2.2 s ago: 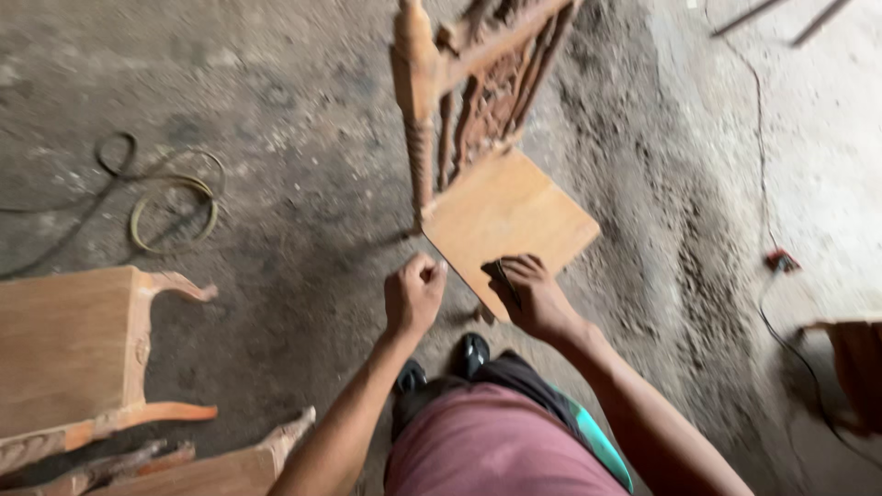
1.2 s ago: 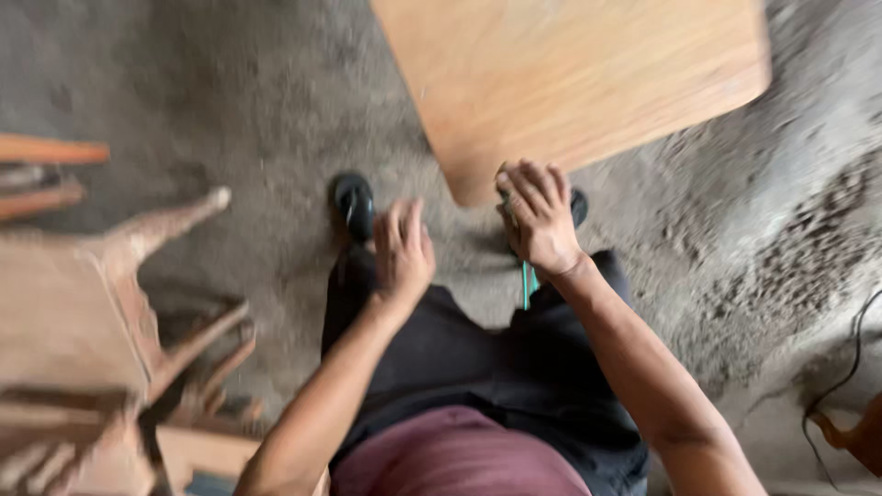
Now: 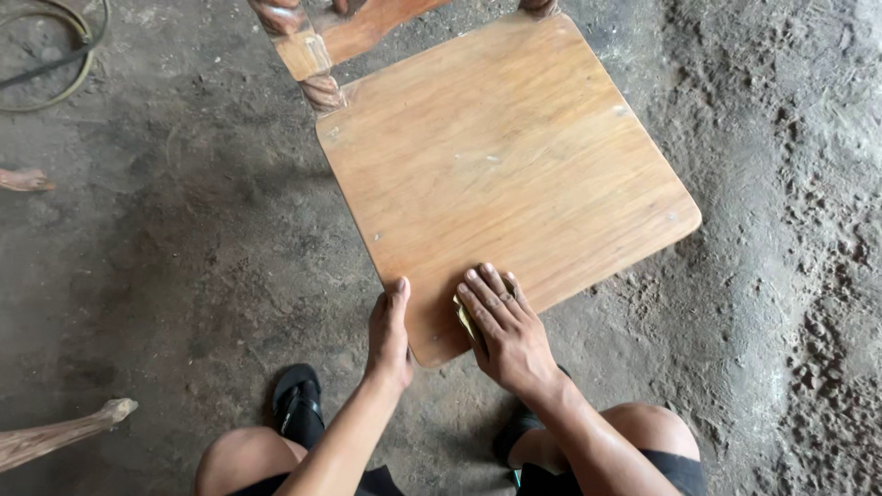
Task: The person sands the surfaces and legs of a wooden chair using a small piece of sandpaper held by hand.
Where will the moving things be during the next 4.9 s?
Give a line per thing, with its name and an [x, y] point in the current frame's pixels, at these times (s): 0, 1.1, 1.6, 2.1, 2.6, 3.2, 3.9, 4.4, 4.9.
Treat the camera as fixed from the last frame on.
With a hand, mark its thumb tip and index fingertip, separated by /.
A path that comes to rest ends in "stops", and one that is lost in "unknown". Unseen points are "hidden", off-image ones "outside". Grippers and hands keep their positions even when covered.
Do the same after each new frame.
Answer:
carved wooden chair with twisted back posts: [496, 165] [542, 182] [475, 194] [446, 162] [464, 160] [476, 157] [453, 174] [417, 149] [377, 169]
small folded piece of sandpaper: [467, 317] [483, 264] [458, 239] [552, 172] [593, 153] [594, 146] [586, 147] [464, 132] [343, 151]
left hand: [402, 280]/[412, 279] [392, 229]/[394, 244] [365, 231]/[399, 222] [374, 221]/[398, 237] [382, 219]/[405, 238] [379, 219]/[399, 243] [352, 228]/[387, 221] [342, 235]/[395, 221] [350, 235]/[402, 225]
right hand: [469, 316]/[463, 284] [499, 277]/[485, 243] [463, 259]/[449, 224] [518, 222]/[509, 181] [576, 170]/[585, 141] [568, 169]/[567, 151] [514, 184]/[510, 166] [461, 159]/[461, 122] [345, 167]/[338, 146]

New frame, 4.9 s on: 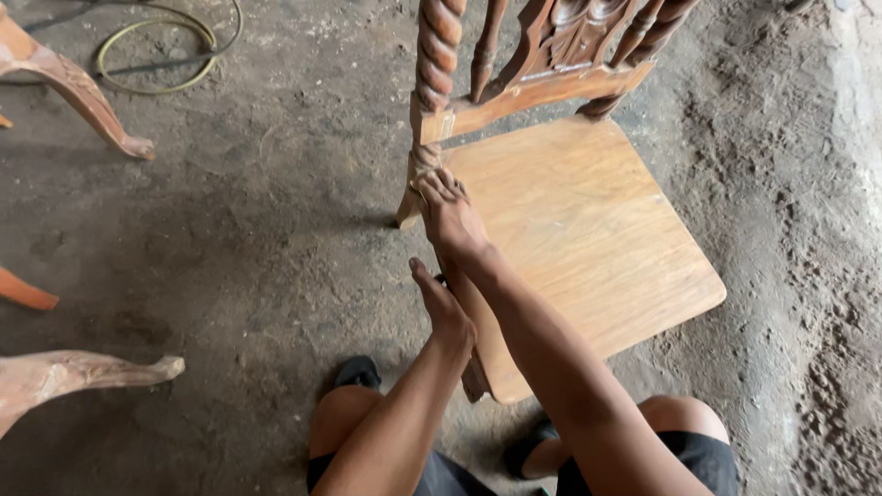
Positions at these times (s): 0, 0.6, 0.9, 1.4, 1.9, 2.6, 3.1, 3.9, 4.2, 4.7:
small folded piece of sandpaper: [425, 189] [581, 204] [430, 221] [439, 192] [553, 130] [565, 137] [500, 183] [561, 153] [560, 168] [590, 148]
left hand: [411, 260]/[451, 258] [446, 244]/[443, 258] [443, 245]/[443, 251] [430, 249]/[433, 252] [441, 247]/[439, 257] [457, 245]/[443, 260] stops
right hand: [425, 202]/[421, 184] [548, 224]/[541, 197] [504, 237]/[491, 208] [472, 211]/[457, 179] [530, 158]/[527, 126] [536, 164]/[535, 139] [502, 219]/[495, 194] [564, 173]/[564, 150] [564, 183]/[564, 161] [595, 157]/[596, 146]

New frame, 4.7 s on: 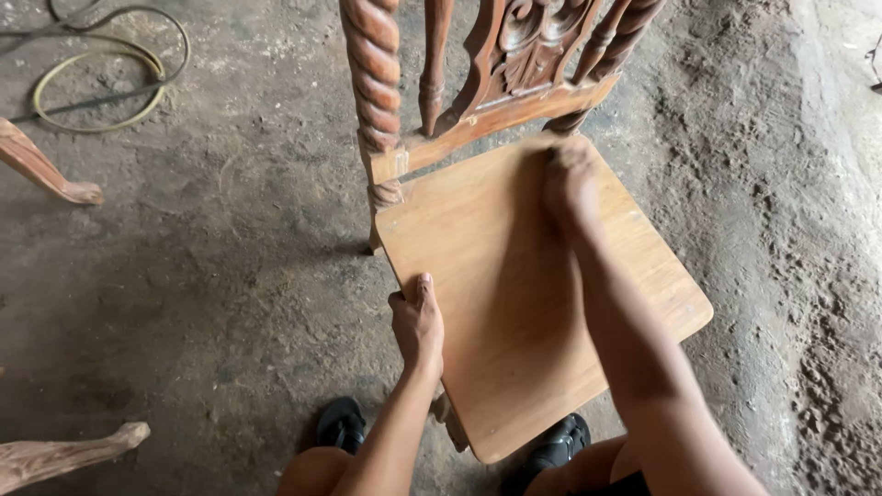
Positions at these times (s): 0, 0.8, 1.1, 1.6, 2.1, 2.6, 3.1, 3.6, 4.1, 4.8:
carved wooden chair with twisted back posts: [524, 259] [520, 255] [519, 264] [531, 251] [541, 241] [533, 241] [547, 242] [538, 243] [538, 257] [520, 255]
small folded piece of sandpaper: [561, 156] [557, 161] [535, 182] [574, 144] [497, 209] [550, 179] [517, 196] [531, 196] [590, 199] [573, 149]
left hand: [425, 276]/[410, 294] [422, 273]/[409, 290] [422, 272]/[409, 288] [428, 272]/[415, 290] [428, 268]/[414, 288] [432, 263]/[418, 285] [434, 259]/[420, 281] [434, 264]/[420, 284] [434, 271]/[420, 290] [421, 273]/[410, 290]
right hand: [567, 166]/[567, 153] [556, 177]/[560, 157] [545, 190]/[547, 168] [543, 172]/[543, 153] [523, 219]/[522, 192] [529, 210]/[528, 191] [523, 204]/[525, 194] [496, 230]/[496, 215] [514, 207]/[515, 192] [572, 158]/[574, 144]

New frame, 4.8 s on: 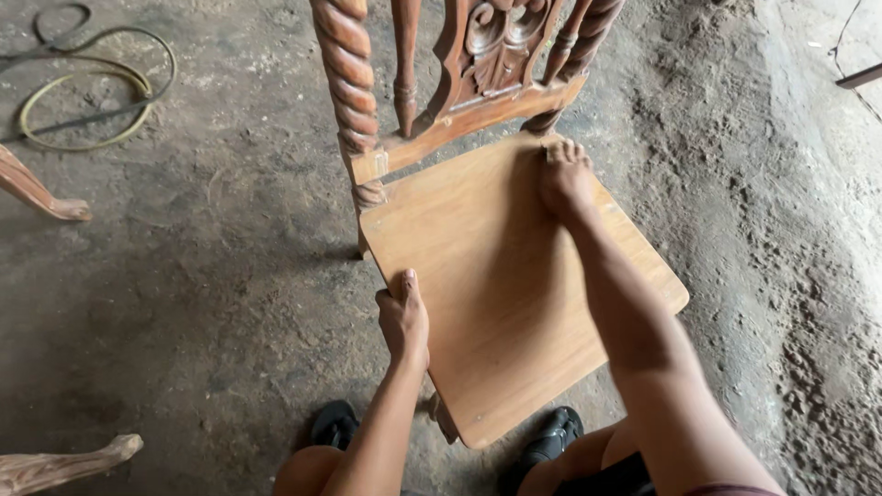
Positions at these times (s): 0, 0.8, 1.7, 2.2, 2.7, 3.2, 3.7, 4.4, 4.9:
carved wooden chair with twisted back posts: [507, 255] [501, 258] [502, 254] [498, 248] [500, 246] [494, 240] [489, 254] [493, 262] [498, 244]
small folded piece of sandpaper: [554, 153] [491, 219] [582, 199] [551, 240] [582, 210] [591, 196] [573, 298] [679, 308] [643, 306]
left hand: [411, 276]/[402, 293] [408, 275]/[397, 293] [412, 271]/[398, 290] [409, 270]/[397, 291] [410, 265]/[398, 285] [406, 261]/[394, 282] [407, 284]/[376, 289] [470, 402]/[451, 343] [455, 344]/[419, 291]
right hand: [553, 162]/[555, 148] [525, 229]/[516, 204] [578, 213]/[583, 192] [566, 248]/[568, 226] [588, 216]/[595, 200] [576, 232]/[579, 210] [586, 318]/[565, 288] [684, 317]/[669, 313] [647, 315]/[644, 300]

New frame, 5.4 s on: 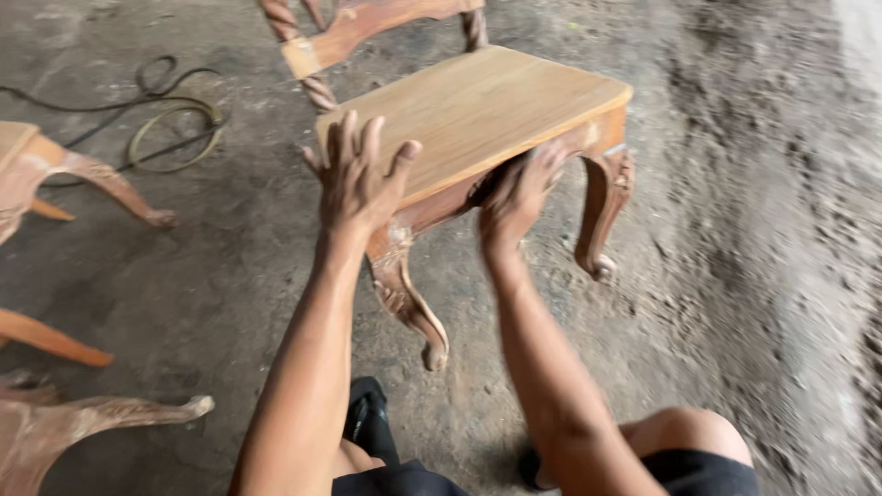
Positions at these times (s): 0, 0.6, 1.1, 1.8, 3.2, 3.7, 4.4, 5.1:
carved wooden chair with twisted back posts: [466, 121] [463, 115] [462, 112] [464, 109] [468, 84] [463, 98] [462, 115] [462, 107]
small folded piece of sandpaper: [493, 183] [373, 271] [378, 279] [376, 256] [398, 221] [386, 232] [386, 270] [391, 258]
left hand: [404, 145]/[372, 119] [402, 116]/[369, 85] [403, 113]/[368, 84] [408, 112]/[369, 88] [404, 249]/[404, 204] [394, 251]/[408, 215] [400, 291]/[399, 264] [403, 274]/[398, 248]
right hand: [519, 165]/[547, 142] [384, 291]/[369, 260] [382, 276]/[362, 254] [368, 294]/[353, 275] [386, 135]/[391, 122] [382, 141]/[391, 134] [392, 159]/[408, 152] [388, 151]/[407, 142]

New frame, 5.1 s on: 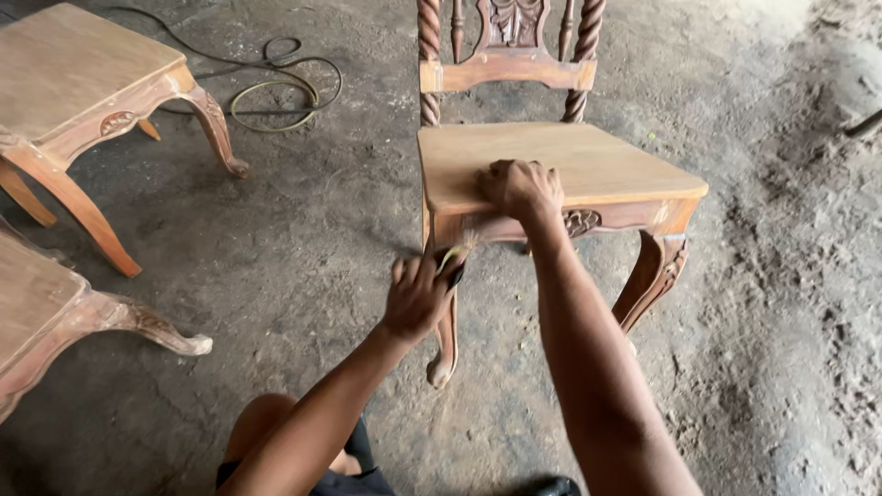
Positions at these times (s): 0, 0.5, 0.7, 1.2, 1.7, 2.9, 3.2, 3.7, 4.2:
small folded piece of sandpaper: [449, 263] [465, 238] [456, 266] [472, 235] [452, 270] [435, 252] [432, 247] [468, 162] [503, 192]
left hand: [453, 281]/[460, 257] [468, 246]/[471, 225] [457, 271]/[461, 252] [469, 257]/[469, 244] [458, 270]/[461, 253] [450, 261]/[440, 235] [444, 249]/[432, 231] [468, 153]/[459, 185] [492, 208]/[481, 204]
right hand: [478, 175]/[493, 175] [476, 180]/[490, 177] [477, 180]/[492, 177] [476, 178]/[490, 174] [475, 182]/[490, 172] [481, 179]/[492, 178] [485, 182]/[494, 182] [495, 160]/[502, 160] [486, 195]/[501, 194]

